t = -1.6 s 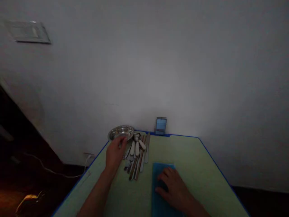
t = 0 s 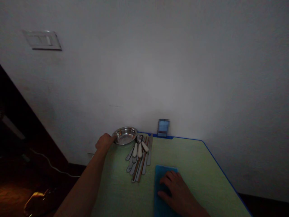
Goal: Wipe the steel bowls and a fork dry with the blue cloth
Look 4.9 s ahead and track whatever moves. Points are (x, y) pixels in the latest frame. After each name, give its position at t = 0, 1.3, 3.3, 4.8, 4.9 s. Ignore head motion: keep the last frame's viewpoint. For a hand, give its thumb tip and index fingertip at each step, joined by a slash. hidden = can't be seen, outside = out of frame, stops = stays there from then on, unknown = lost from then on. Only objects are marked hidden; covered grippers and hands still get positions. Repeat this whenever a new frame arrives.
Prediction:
steel bowl: (125, 136) (124, 135) hidden (144, 136) (145, 136)

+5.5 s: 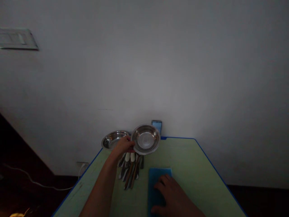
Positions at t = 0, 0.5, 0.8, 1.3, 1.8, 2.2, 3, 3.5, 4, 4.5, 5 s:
blue cloth: (160, 192) (160, 192) (160, 192) (160, 192) (161, 193) (161, 194) (158, 190) (157, 191) (166, 168) (174, 150) (176, 146)
left hand: (136, 144)/(132, 141) (137, 143)/(134, 141) (136, 143)/(133, 141) (137, 143)/(134, 141) (137, 144)/(136, 143) (137, 144)/(136, 143) (135, 143)/(134, 143) (137, 144)/(137, 140) (139, 144)/(140, 138) (139, 146)/(141, 136) (140, 147)/(143, 139)
right hand: (153, 215)/(153, 190) outside/(154, 186) outside/(154, 187) outside/(152, 193) (159, 207)/(152, 194) (164, 204)/(155, 196) (168, 211)/(153, 202) (159, 200)/(151, 193) unknown

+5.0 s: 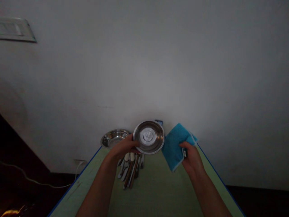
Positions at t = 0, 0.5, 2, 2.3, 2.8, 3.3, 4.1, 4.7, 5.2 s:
steel bowl: (149, 137) (152, 137) (159, 136) (157, 136) (157, 137) (153, 137) (158, 135) (151, 137) (156, 135)
blue cloth: (178, 146) (178, 143) (164, 142) (161, 141) (159, 145) (155, 148) (157, 149) (154, 149) (156, 149)
left hand: (142, 146)/(144, 138) (147, 147)/(148, 139) (152, 134)/(153, 132) (148, 131)/(150, 134) (148, 130)/(148, 136) (144, 128)/(145, 135) (146, 134)/(146, 128) (140, 128)/(140, 125) (144, 134)/(145, 127)
right hand: (179, 144)/(181, 141) (176, 140)/(176, 143) (153, 142)/(154, 132) (149, 146)/(148, 132) (145, 149)/(144, 135) (147, 161)/(141, 142) (147, 154)/(139, 142) (148, 159)/(140, 144) (145, 156)/(140, 142)

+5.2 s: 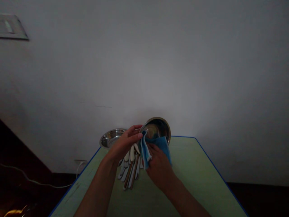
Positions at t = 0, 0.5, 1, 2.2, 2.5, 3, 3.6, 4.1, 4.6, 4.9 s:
blue cloth: (155, 150) (153, 151) (151, 152) (152, 152) (152, 150) (151, 150) (150, 150) (151, 148) stops
left hand: (142, 134)/(143, 127) (142, 130)/(142, 125) (141, 128)/(144, 125) (138, 131)/(139, 124) (138, 130)/(137, 126) (138, 130)/(140, 127) (138, 129)/(138, 133) (138, 129)/(144, 131) (138, 136)/(142, 128) (139, 134)/(141, 127)
right hand: (144, 157)/(138, 142) (143, 160)/(137, 143) (142, 160)/(136, 144) (146, 165)/(140, 145) (149, 166)/(142, 145) (153, 163)/(143, 148) (151, 158)/(142, 148) (151, 156)/(144, 147) (150, 154)/(143, 144) (146, 159)/(143, 145)

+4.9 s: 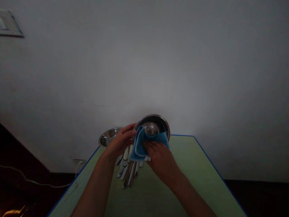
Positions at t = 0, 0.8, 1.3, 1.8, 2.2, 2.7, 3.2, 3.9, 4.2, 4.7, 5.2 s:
steel bowl: (151, 134) (149, 134) (151, 133) (153, 133) (153, 133) (153, 136) (154, 136) (153, 137) (153, 137) (153, 140) (153, 144)
blue cloth: (149, 145) (150, 147) (153, 144) (153, 144) (154, 144) (158, 144) (162, 142) (164, 140) stops
left hand: (137, 133)/(140, 125) (137, 130)/(140, 126) (138, 133)/(140, 125) (138, 137)/(142, 125) (139, 139)/(143, 125) (139, 140)/(142, 125) (140, 141)/(144, 126) (139, 140)/(144, 126) (139, 141)/(144, 126) (140, 141)/(145, 128) (140, 142)/(146, 133)
right hand: (145, 157)/(142, 143) (152, 155)/(143, 147) (151, 154)/(144, 147) (150, 153)/(144, 145) (143, 159)/(145, 146) (150, 149)/(150, 145) (154, 145)/(157, 146) (157, 143)/(159, 140) (158, 143)/(159, 138) (159, 143)/(157, 136) (160, 143)/(156, 137)

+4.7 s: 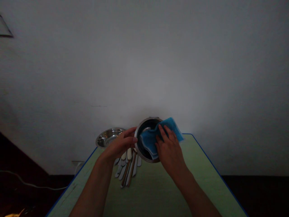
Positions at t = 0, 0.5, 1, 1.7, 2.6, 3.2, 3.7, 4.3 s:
steel bowl: (151, 139) (151, 143) (150, 146) (150, 148) (156, 145) (155, 142) (154, 139) (154, 140)
blue cloth: (161, 137) (160, 138) (157, 139) (156, 139) (151, 140) (149, 141) (149, 143) (150, 146)
left hand: (138, 140)/(143, 128) (138, 141)/(144, 132) (137, 143)/(145, 134) (138, 143)/(145, 135) (139, 142)/(146, 133) (138, 142)/(145, 131) stops
right hand: (157, 142)/(156, 135) (158, 142)/(154, 136) (154, 143)/(150, 140) (154, 144)/(146, 134) (146, 152)/(144, 132) (142, 157)/(140, 137) (140, 158)/(136, 142) (144, 162)/(138, 150)

